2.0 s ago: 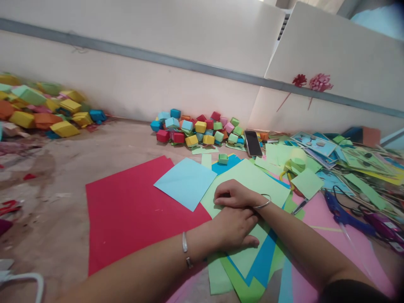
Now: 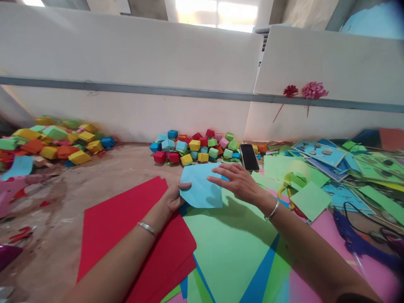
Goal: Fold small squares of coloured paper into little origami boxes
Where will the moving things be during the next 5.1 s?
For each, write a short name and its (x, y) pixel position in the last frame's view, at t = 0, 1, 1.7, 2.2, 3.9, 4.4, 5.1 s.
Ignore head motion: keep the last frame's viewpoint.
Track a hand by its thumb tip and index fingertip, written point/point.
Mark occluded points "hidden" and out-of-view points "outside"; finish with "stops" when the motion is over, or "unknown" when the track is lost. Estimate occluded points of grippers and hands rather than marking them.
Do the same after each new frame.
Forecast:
light blue paper square: (201, 185) (209, 190) (219, 197) (221, 202) (214, 203) (212, 202) (219, 201)
left hand: (194, 185)/(199, 177) (205, 179)/(209, 183) (216, 198)/(214, 195) (215, 202)/(210, 204) unknown
right hand: (220, 181)/(207, 181) (220, 181)/(229, 188) (220, 181)/(216, 184) (225, 185)/(223, 188) (222, 188)/(220, 189) stops

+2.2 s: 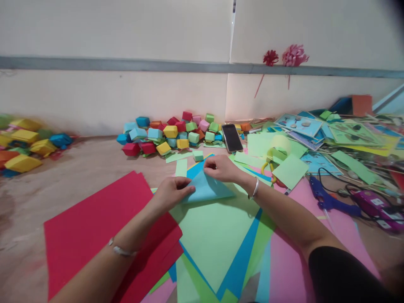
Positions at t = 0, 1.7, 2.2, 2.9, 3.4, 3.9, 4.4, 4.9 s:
light blue paper square: (205, 187) (201, 189) (198, 187) (205, 185) (213, 187) (213, 186) (212, 182) (209, 181)

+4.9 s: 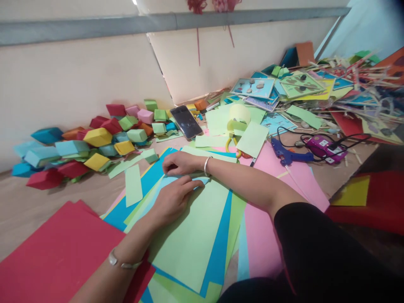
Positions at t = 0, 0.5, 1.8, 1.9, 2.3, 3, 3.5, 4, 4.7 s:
light blue paper square: (174, 179) (171, 182) (164, 192) (163, 193) (161, 196) (169, 196) (169, 195) (153, 173) (143, 183)
left hand: (190, 187)/(202, 186) (190, 190)/(207, 181) (198, 198)/(201, 185) (198, 199)/(200, 186) (199, 204)/(198, 190) (156, 237)/(153, 239) (140, 203)/(139, 202) (148, 186)/(152, 185) (118, 173)/(163, 172)
right hand: (169, 172)/(168, 176) (170, 172)/(170, 176) (171, 171)/(168, 176) (170, 172)/(168, 177) (168, 174)/(166, 175) (168, 175)/(167, 176) (165, 172)/(164, 176) (162, 164)/(164, 159) (160, 169)/(157, 162)

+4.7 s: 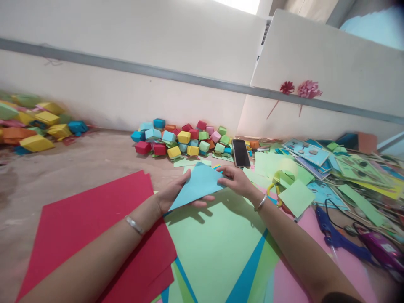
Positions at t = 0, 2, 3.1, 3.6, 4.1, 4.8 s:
light blue paper square: (199, 184) (211, 175) (213, 170) (213, 178) (213, 182) (208, 194)
left hand: (192, 169)/(211, 183) (198, 172)/(199, 167) (193, 171)/(193, 172) (195, 175)/(195, 175) (202, 178)/(198, 183) (195, 191)/(194, 190)
right hand: (217, 181)/(215, 175) (229, 167)/(228, 164) (231, 172)/(226, 154) (236, 163)/(232, 163) (236, 164)/(229, 166) (227, 181)/(222, 181)

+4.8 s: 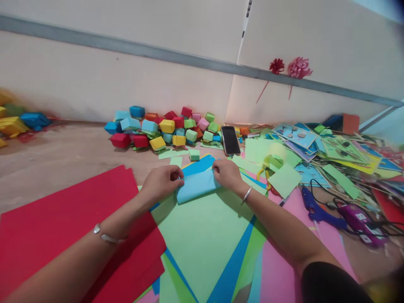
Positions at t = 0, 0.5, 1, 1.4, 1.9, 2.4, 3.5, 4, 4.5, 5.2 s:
light blue paper square: (198, 184) (195, 187) (200, 185) (202, 184) (201, 186) (204, 186) (195, 188) (197, 181) (191, 165) (188, 163)
left hand: (183, 182)/(182, 181) (183, 186)/(183, 184) (196, 183)/(198, 188) (203, 186)/(196, 183) (198, 195)/(203, 184) (198, 195)/(203, 182) (159, 217)/(161, 228) (189, 187)/(186, 183) (185, 159)/(179, 166) (181, 166)/(184, 160)
right hand: (216, 169)/(212, 170) (217, 172)/(212, 171) (212, 171)/(209, 171) (211, 170)/(209, 171) (209, 176)/(208, 175) (220, 191)/(226, 184) (214, 185)/(216, 181) (208, 176)/(203, 170) (210, 165)/(203, 171) (210, 162)/(208, 166)

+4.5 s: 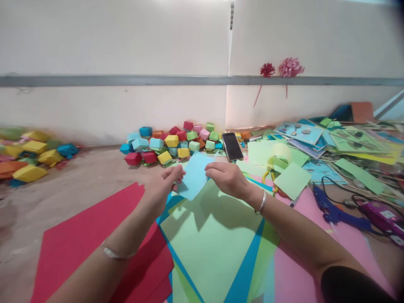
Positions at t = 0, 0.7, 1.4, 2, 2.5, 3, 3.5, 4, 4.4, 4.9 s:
light blue paper square: (194, 175) (190, 173) (190, 172) (197, 182) (203, 196) (204, 199) (205, 201) (208, 200) (212, 196) (214, 195)
left hand: (187, 170)/(184, 177) (185, 177)/(188, 171) (181, 170)/(177, 164) (183, 175)/(182, 180) (190, 190)/(190, 193) (189, 194)/(191, 196) (191, 197)/(193, 197) (203, 191)/(205, 196) (210, 201)/(204, 195) (212, 207)/(216, 212)
right hand: (211, 174)/(206, 180) (211, 170)/(210, 174) (207, 172)/(210, 160) (214, 167)/(209, 165) (217, 180)/(214, 183) stops

